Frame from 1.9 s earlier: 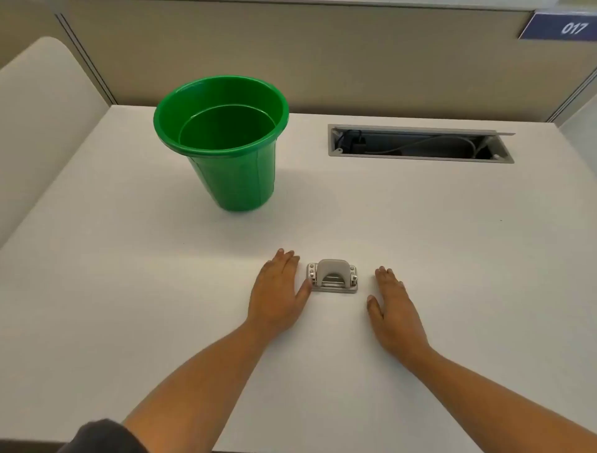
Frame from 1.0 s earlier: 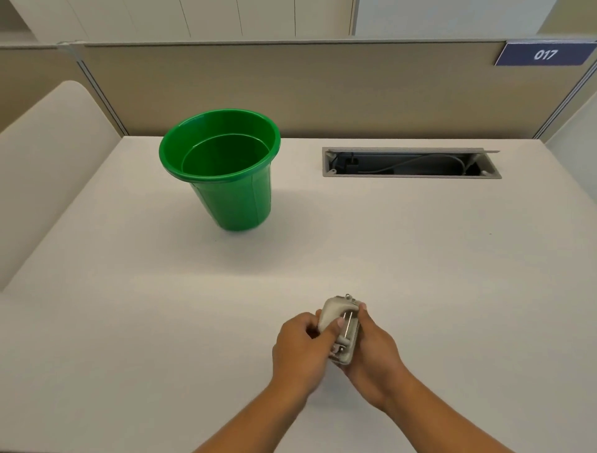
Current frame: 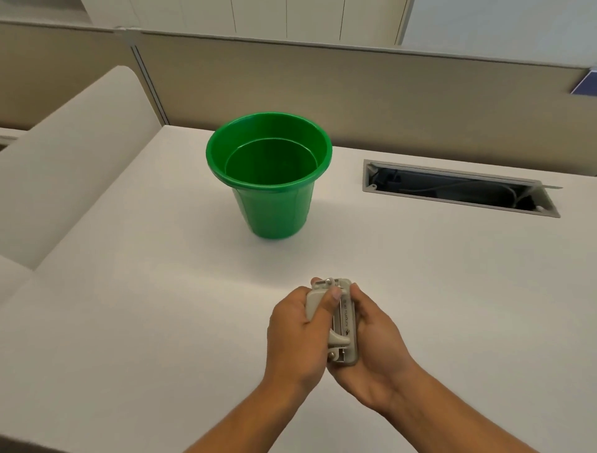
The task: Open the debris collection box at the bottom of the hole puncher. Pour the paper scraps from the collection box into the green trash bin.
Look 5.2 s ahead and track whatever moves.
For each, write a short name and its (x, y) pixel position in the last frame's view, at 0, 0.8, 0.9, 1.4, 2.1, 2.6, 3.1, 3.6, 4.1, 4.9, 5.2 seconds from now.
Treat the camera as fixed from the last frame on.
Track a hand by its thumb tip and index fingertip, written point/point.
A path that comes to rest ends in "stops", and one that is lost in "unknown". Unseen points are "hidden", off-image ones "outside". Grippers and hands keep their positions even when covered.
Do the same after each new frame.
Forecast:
grey hole puncher: (334, 320) (283, 272) (283, 273) (283, 275) (285, 277) (277, 269) (260, 252) (237, 160) (219, 162) (220, 170) (220, 174)
clear plastic collection box: hidden hidden hidden hidden hidden (308, 277) (307, 261) (314, 143) (263, 144) (269, 109) (270, 127)
white paper scraps: hidden hidden hidden hidden hidden (301, 268) (296, 256) (288, 126) (253, 171) (239, 170) (239, 170)
left hand: (337, 284)/(333, 309) (286, 235)/(288, 259) (286, 236)/(286, 260) (280, 236)/(282, 261) (279, 240)/(287, 264) (252, 229)/(284, 237) (243, 224)/(268, 223) (214, 142)/(240, 141) (197, 145)/(222, 141) (196, 151)/(224, 147) (193, 153)/(223, 150)
right hand: (346, 283)/(315, 283) (280, 305)/(266, 266) (277, 302)/(265, 267) (276, 315)/(264, 273) (308, 255)/(274, 253) (318, 252)/(279, 247) (320, 237)/(289, 235) (325, 121)/(292, 122) (262, 139)/(264, 134) (264, 105)/(268, 112) (261, 114)/(264, 118)

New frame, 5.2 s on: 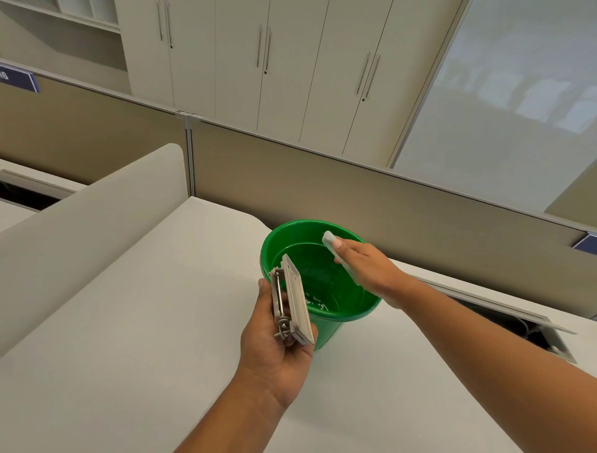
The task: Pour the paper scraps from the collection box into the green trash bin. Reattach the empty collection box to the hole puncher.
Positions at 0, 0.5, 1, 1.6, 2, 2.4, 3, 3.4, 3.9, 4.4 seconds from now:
grey hole puncher: (292, 302) (306, 305) (362, 452) outside outside outside outside outside outside outside
clear plastic collection box: (334, 248) (374, 260) (411, 445) outside hidden hidden hidden hidden hidden hidden
left hand: (270, 276)/(298, 275) (285, 277)/(314, 273) (334, 397)/(376, 427) outside outside outside outside outside outside outside
right hand: (332, 237)/(325, 234) (387, 239)/(356, 241) (427, 417)/(385, 392) outside outside outside outside outside outside outside

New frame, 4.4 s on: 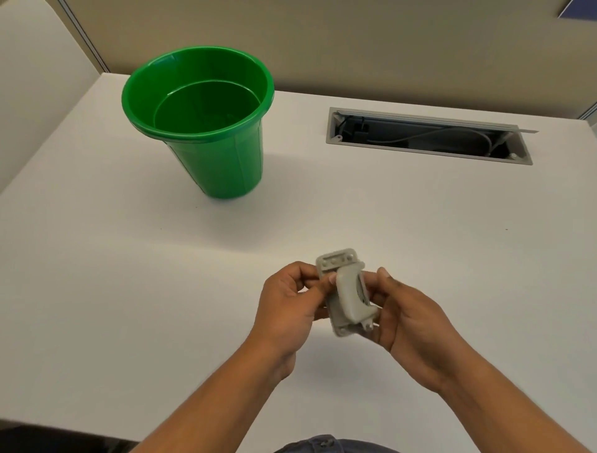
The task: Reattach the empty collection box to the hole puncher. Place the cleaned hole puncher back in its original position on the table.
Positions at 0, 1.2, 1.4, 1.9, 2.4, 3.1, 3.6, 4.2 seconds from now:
grey hole puncher: (346, 292) (351, 272) (349, 272) (340, 273) (325, 289) (325, 296) (324, 308) (312, 293)
left hand: (335, 275)/(334, 281) (316, 274)/(331, 277) (314, 269)/(327, 276) (309, 273)/(313, 283) (325, 284)/(310, 276) (340, 286)/(301, 267) (330, 315)/(325, 285) (315, 283)/(288, 273)
right hand: (376, 269)/(345, 275) (380, 292)/(370, 282) (378, 294)/(368, 284) (367, 296)/(361, 289) (342, 314)/(343, 296) (353, 306)/(342, 308) (346, 292)/(336, 281) (328, 289)/(327, 284)

